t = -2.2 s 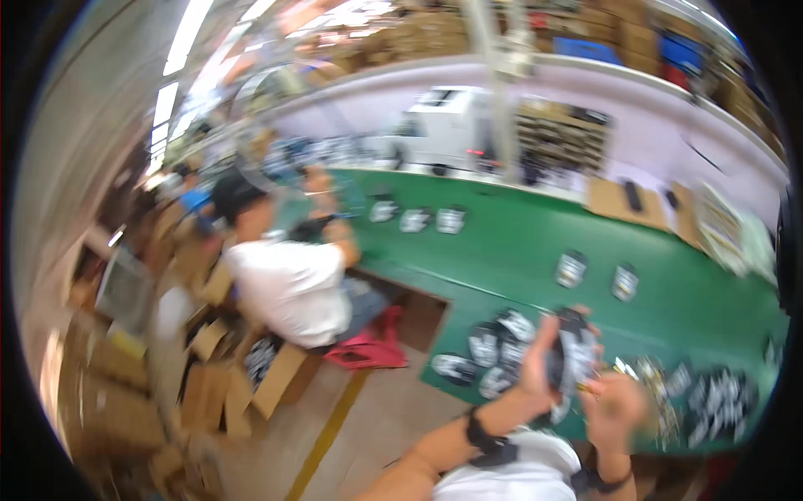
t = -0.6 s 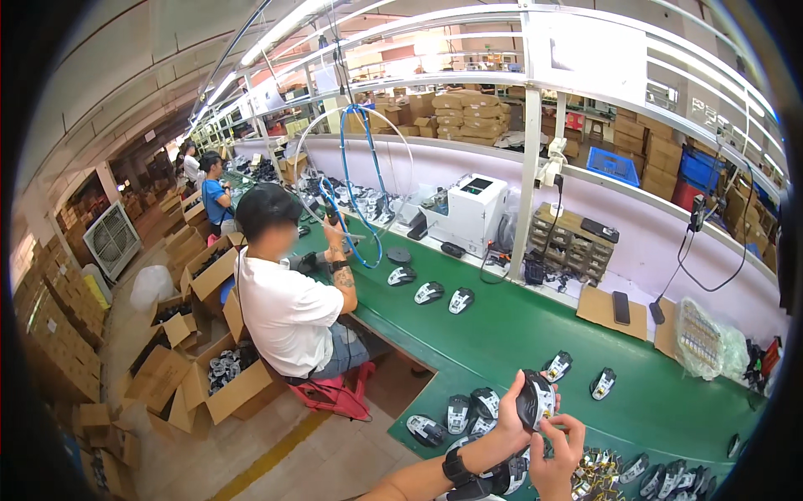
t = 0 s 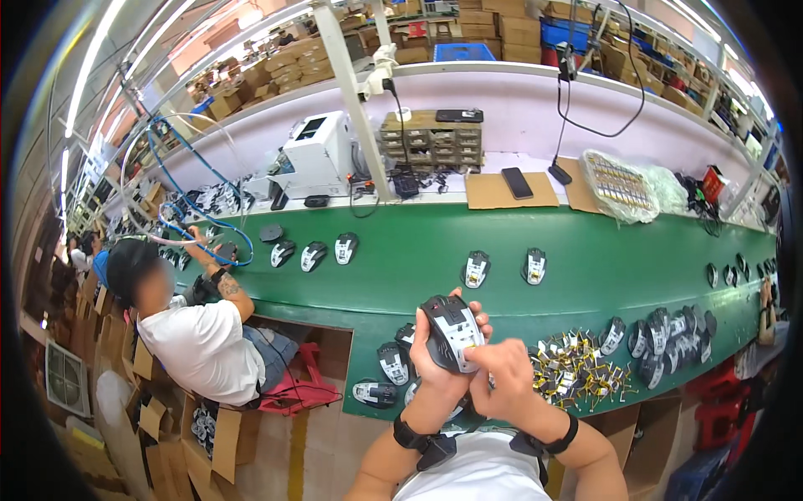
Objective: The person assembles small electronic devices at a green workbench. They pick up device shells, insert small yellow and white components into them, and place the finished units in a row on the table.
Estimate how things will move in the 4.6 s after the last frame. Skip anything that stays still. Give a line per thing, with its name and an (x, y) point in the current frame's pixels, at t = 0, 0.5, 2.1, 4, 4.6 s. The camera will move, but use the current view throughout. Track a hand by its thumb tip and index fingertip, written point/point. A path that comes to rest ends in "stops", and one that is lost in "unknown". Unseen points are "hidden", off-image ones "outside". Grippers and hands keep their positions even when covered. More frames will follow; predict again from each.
black and white mouse shell: (452, 333) (441, 315) (455, 261) stops
black and white mouse shell: (345, 248) (345, 248) (393, 324) (510, 423) (500, 409)
small yellow and silver battery: (467, 357) (451, 339) (454, 269) stops
small yellow and silver battery: hidden hidden (545, 367) (544, 392) (556, 391)
left hand: (415, 309)/(457, 290) (408, 288)/(451, 270) (367, 300)/(413, 289) (512, 437)/(545, 392) (509, 426)/(531, 385)
right hand: (482, 368)/(470, 354) (483, 359)/(480, 338) (547, 369)/(550, 360) (549, 390)/(547, 402) (539, 388)/(540, 383)

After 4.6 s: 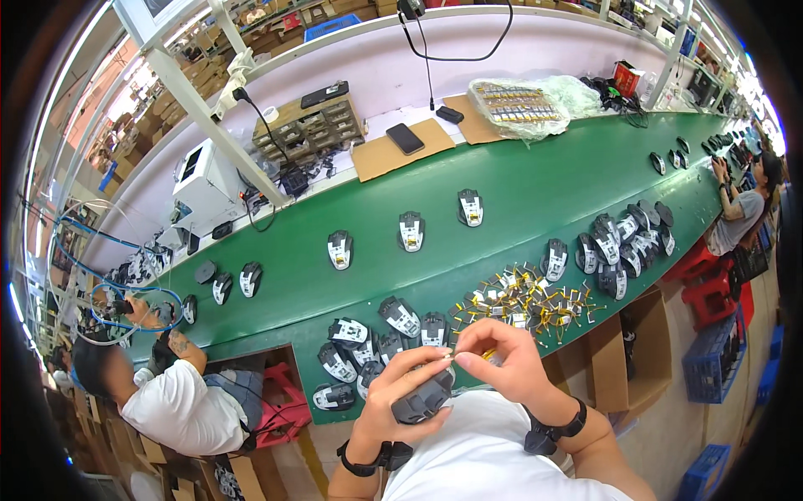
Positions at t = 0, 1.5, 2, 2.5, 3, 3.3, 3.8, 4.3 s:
black and white mouse shell: (422, 395) (401, 355) (399, 350) (407, 350) (387, 346) (386, 345) stops
small yellow and silver battery: (483, 356) hidden hidden hidden (447, 345) (423, 380) (410, 372) (401, 375)
left hand: (446, 405)/(447, 359) (358, 329)/(399, 311) (355, 327)/(394, 313) (366, 327)/(406, 309) (337, 325)/(382, 295) stops
right hand: (461, 358)/(461, 352) (440, 380)/(438, 379) (441, 392)/(438, 390) (439, 392)/(448, 390) (459, 354)/(449, 319) (428, 376)/(427, 335) (415, 379)/(410, 358) (419, 383)/(409, 376)

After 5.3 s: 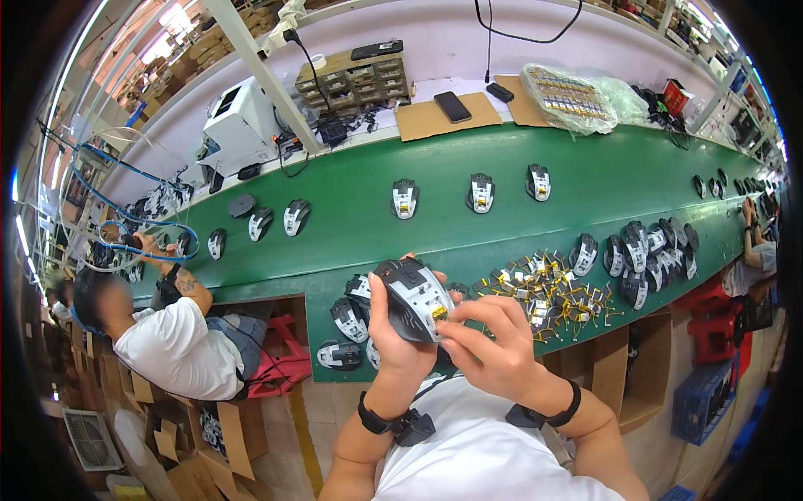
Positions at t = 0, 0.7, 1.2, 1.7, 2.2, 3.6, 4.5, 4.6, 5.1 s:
black and white mouse shell: (414, 299) (385, 254) (380, 216) stops
black and white mouse shell: (296, 217) (296, 217) (296, 217) (303, 202) (356, 205) (409, 297) (408, 298) (413, 298) (424, 294)
small yellow and silver battery: (439, 314) (391, 264) (384, 227) stops
small yellow and silver battery: hidden (488, 308) (532, 284) (525, 287) (489, 259) hidden hidden hidden hidden
left hand: (370, 277)/(415, 255) (360, 229)/(394, 229) (347, 222)/(333, 217) (311, 214)/(288, 209) (329, 215)/(350, 210) (391, 272)/(435, 264) (397, 275)/(439, 272) (398, 275)/(445, 272) (405, 265)/(453, 262)
right hand: (452, 337)/(452, 326) (489, 315)/(491, 304) (530, 290)/(537, 285) (526, 289)/(528, 288) (492, 263)/(493, 261) (477, 337)/(474, 330) (462, 349)/(466, 342) (464, 351)/(470, 344) (470, 341)/(467, 334)

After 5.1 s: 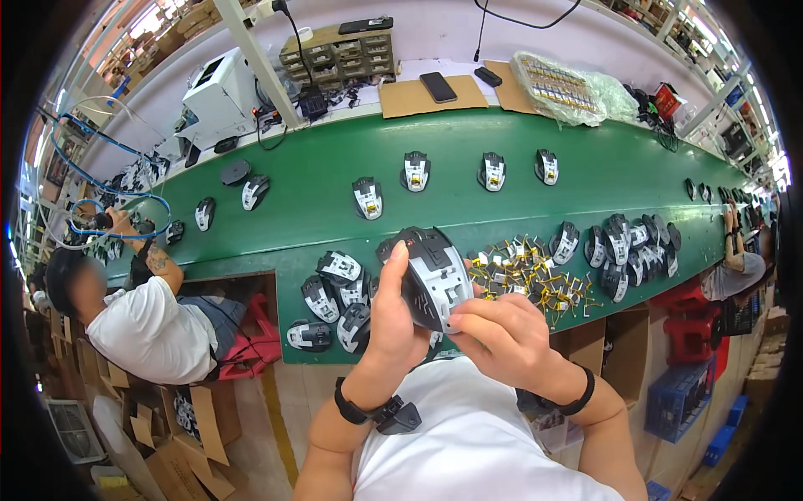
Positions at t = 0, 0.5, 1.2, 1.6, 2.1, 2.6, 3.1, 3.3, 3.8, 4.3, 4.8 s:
black and white mouse shell: (432, 278) (429, 283) (405, 279) (399, 277) (400, 267) (379, 247) (359, 232) (359, 223) (339, 191) (345, 185) (345, 185)
black and white mouse shell: (255, 192) (255, 192) (255, 192) (255, 192) (255, 192) (255, 192) (255, 192) (255, 192) (255, 192) (269, 174) (275, 182)
small yellow and silver battery: hidden hidden (438, 311) (427, 306) (426, 295) (399, 261) (372, 240) (377, 233) (343, 203) (345, 195) (345, 195)
left hand: (394, 245)/(445, 245) (398, 247)/(442, 252) (366, 247)/(420, 243) (364, 246)/(414, 247) (363, 237)/(411, 234) (336, 227)/(387, 220) (327, 215)/(367, 212) (332, 208)/(368, 205) (328, 179)/(343, 184) (302, 182)/(282, 172) (273, 166)/(271, 177)
right hand: (460, 327)/(460, 321) (456, 331)/(460, 328) (438, 313)/(442, 294) (430, 322)/(426, 301) (426, 304)/(439, 291) (405, 280)/(409, 268) (395, 274)/(377, 242) (395, 254)/(378, 230) (259, 191)/(242, 193) (369, 236)/(357, 225) (511, 276)/(515, 273)

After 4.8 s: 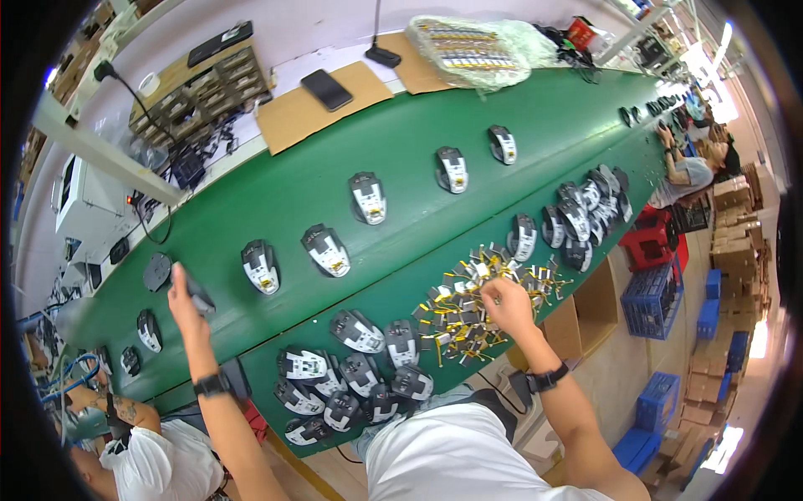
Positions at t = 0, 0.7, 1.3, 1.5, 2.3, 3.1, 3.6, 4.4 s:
black and white mouse shell: (194, 296) (334, 414) (443, 429) (438, 461) outside outside outside (397, 490)
small yellow and silver battery: (484, 298) (497, 263) (496, 409) (486, 425) (430, 455) hidden hidden hidden
left hand: (182, 271)/(185, 278) (290, 403)/(335, 376) (425, 427)/(427, 365) (441, 457)/(411, 390) outside/(339, 480) outside/(342, 485) outside/(346, 485) outside/(344, 444)
right hand: (487, 296)/(490, 291) (502, 259)/(500, 254) (505, 412)/(501, 405) (490, 430)/(487, 423) (429, 458)/(443, 449) (436, 465)/(448, 453) (429, 461)/(435, 450) (410, 434)/(407, 426)

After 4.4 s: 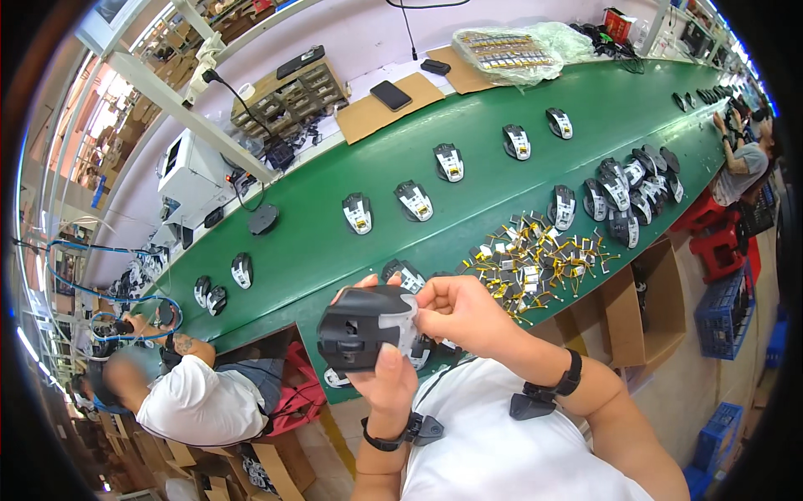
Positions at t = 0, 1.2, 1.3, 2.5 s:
black and white mouse shell: (368, 328) (368, 290) (367, 290) (353, 301)
small yellow and silver battery: hidden (439, 299) (438, 299) (403, 318)
left hand: (380, 348)/(343, 284) (348, 280)/(368, 260) (347, 281)/(366, 260) (335, 295)/(352, 269)
right hand: (408, 316)/(412, 316) (408, 302)/(414, 287) (407, 303)/(411, 288) (407, 327)/(400, 312)

